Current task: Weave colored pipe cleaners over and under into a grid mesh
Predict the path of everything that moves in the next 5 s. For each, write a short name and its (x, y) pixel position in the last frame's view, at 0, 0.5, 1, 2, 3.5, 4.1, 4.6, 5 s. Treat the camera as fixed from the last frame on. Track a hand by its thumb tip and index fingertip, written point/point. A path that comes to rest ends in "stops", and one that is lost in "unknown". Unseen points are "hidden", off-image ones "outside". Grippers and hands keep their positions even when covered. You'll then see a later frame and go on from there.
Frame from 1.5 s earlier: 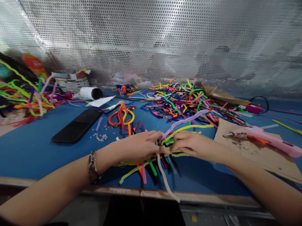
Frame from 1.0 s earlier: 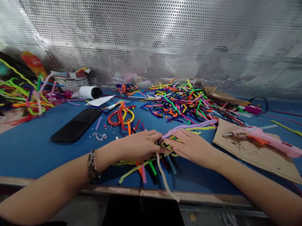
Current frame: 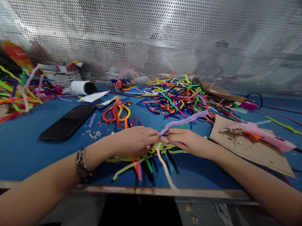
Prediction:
left hand: (149, 147)/(162, 145) (151, 148)/(159, 143) (152, 148)/(157, 146) (151, 147)/(157, 145) (151, 148)/(161, 146) (151, 148)/(157, 147) (152, 146)/(155, 140) (155, 147)/(155, 139)
right hand: (168, 141)/(165, 148) (169, 141)/(167, 145) (169, 138)/(167, 143) (169, 136)/(164, 140) (171, 141)/(167, 148) (165, 146)/(166, 149) stops

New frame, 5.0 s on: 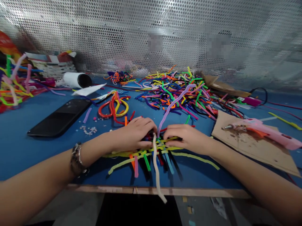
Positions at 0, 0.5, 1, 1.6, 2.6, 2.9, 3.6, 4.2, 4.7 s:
left hand: (154, 145)/(154, 136) (152, 144)/(156, 134) (152, 144)/(158, 137) (154, 146)/(157, 138) (151, 139)/(149, 138) (150, 138)/(152, 136) (151, 137)/(154, 137) (147, 132)/(152, 131) (145, 142)/(148, 131)
right hand: (164, 144)/(166, 145) (165, 137)/(160, 131) (167, 134)/(160, 134) (166, 135)/(162, 140) (162, 138)/(162, 141) (162, 137)/(157, 137) (162, 137)/(160, 140) (164, 137)/(162, 141) (164, 137)/(162, 141)

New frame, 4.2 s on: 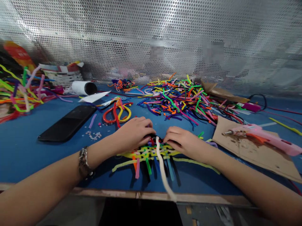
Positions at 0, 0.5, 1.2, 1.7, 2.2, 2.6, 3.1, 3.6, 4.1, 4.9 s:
woven multicolored pipe cleaner mesh: (149, 148) (149, 147) (148, 152) (143, 155) (143, 155) (144, 153) (145, 154) (150, 154) (146, 156) (142, 155)
left hand: (149, 137)/(154, 136) (148, 147)/(150, 136) (154, 135)/(147, 140) (155, 136)/(146, 140) (153, 134)/(145, 139) (153, 138)/(147, 140) (149, 137)/(151, 139) unknown
right hand: (166, 142)/(164, 146) (166, 142)/(164, 146) (165, 143)/(163, 147) (164, 148)/(164, 150) (164, 145)/(163, 149) (163, 144)/(163, 148) (163, 148)/(165, 152) (168, 149)/(165, 153) (169, 148)/(162, 150) (161, 146)/(156, 148)

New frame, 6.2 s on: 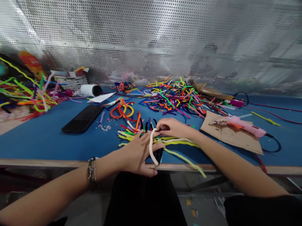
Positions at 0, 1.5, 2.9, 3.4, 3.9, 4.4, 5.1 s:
left hand: (154, 176)/(163, 147) (154, 174)/(165, 147) (165, 151)/(161, 132) (164, 151)/(161, 130) (163, 153)/(160, 130) (163, 150)/(159, 129) (165, 147)/(158, 128)
right hand: (159, 131)/(158, 132) (161, 125)/(158, 124) (165, 128)/(162, 131) (166, 128)/(162, 131) (169, 130)/(169, 135) (175, 124)/(169, 120) (160, 143)/(151, 130)

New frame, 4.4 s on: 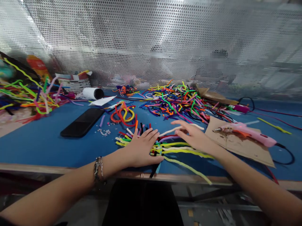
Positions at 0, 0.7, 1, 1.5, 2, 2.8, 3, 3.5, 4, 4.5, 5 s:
left hand: (163, 159)/(159, 135) (166, 156)/(158, 134) (167, 156)/(156, 134) (145, 149)/(149, 151) (154, 152)/(163, 149) (158, 158)/(163, 151) (157, 157)/(165, 151) (158, 167)/(170, 155) (155, 166)/(170, 153) (156, 156)/(159, 138) (154, 151)/(159, 142)
right hand: (176, 131)/(170, 126) (160, 151)/(151, 137) (166, 153)/(159, 138) (168, 158)/(159, 138) stops

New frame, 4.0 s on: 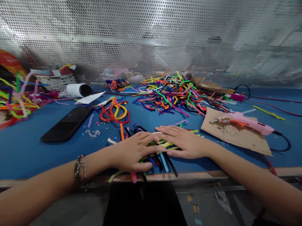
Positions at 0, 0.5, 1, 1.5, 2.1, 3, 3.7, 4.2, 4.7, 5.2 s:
woven multicolored pipe cleaner mesh: (147, 146) (145, 146) (147, 145) (148, 144) (146, 148) (151, 136) (151, 138) (151, 140) (150, 140) (154, 132)
left hand: (151, 165)/(166, 151) (151, 154)/(154, 135) (149, 150)/(154, 139) (150, 149)/(153, 139) (157, 141)/(152, 139) (147, 119)/(141, 124) (144, 114)/(146, 118) (145, 118)/(142, 126) unknown
right hand: (166, 155)/(154, 135) (166, 150)/(154, 136) (165, 152)/(154, 135) (165, 151)/(155, 136) (169, 121)/(159, 121) (154, 116)/(152, 115) (144, 136)/(137, 127) (144, 141)/(137, 134) (144, 142)/(138, 138) (154, 120)/(154, 106)

